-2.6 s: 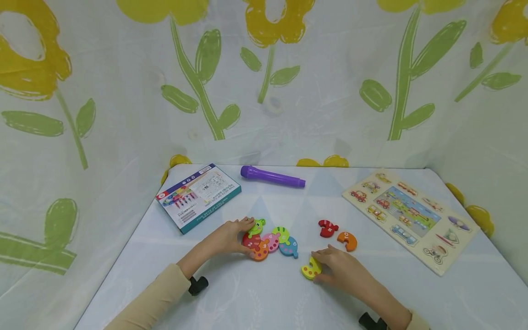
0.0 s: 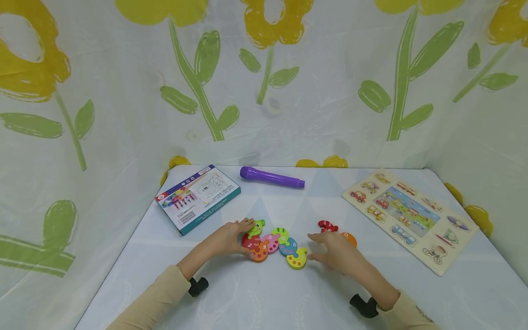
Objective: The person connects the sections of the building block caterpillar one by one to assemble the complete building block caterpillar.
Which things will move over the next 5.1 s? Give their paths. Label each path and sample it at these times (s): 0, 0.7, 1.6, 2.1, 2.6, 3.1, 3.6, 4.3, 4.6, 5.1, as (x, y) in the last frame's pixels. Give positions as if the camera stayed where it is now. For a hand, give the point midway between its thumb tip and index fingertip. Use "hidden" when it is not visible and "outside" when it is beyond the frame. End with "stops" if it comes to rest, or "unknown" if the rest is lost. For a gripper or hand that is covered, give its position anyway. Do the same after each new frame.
red caterpillar block: (328, 226) (328, 226) (328, 226) (327, 228) (326, 229) (325, 230) (321, 235) (314, 242) (312, 244) (308, 249)
right hand: (306, 250) (322, 247) (332, 244) (327, 234) (323, 232) (322, 233) (318, 238) (312, 245) (309, 248) (306, 251)

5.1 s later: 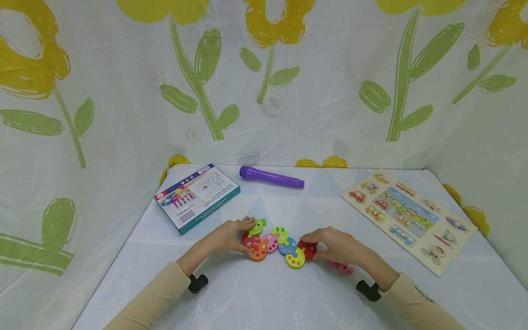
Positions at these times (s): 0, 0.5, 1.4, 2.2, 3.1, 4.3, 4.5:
right hand: (305, 251) (305, 252) (305, 253) (307, 251) (332, 252) (333, 267) (333, 263)

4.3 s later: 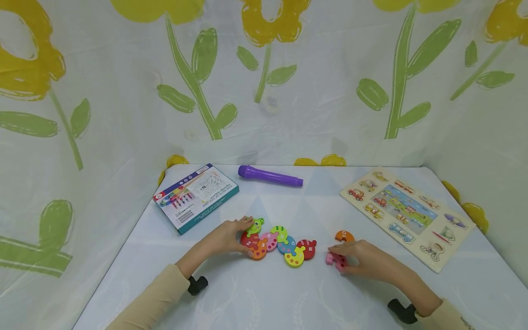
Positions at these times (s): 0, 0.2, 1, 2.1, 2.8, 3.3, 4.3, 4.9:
pink caterpillar block: (337, 260) (335, 258) (325, 245) (318, 241) stops
right hand: (332, 265) (331, 261) (322, 249) (315, 245) (323, 241) (336, 242) (342, 242) (345, 243)

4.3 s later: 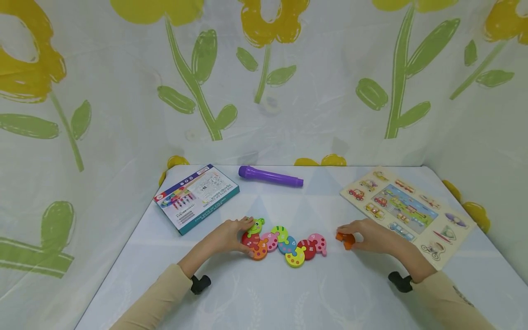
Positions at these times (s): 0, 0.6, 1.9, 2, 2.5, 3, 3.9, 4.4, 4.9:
orange caterpillar tail block: (346, 240) (347, 240) (335, 253) (333, 253) (329, 253) stops
right hand: (343, 242) (346, 242) (332, 255) (331, 255) (326, 256) stops

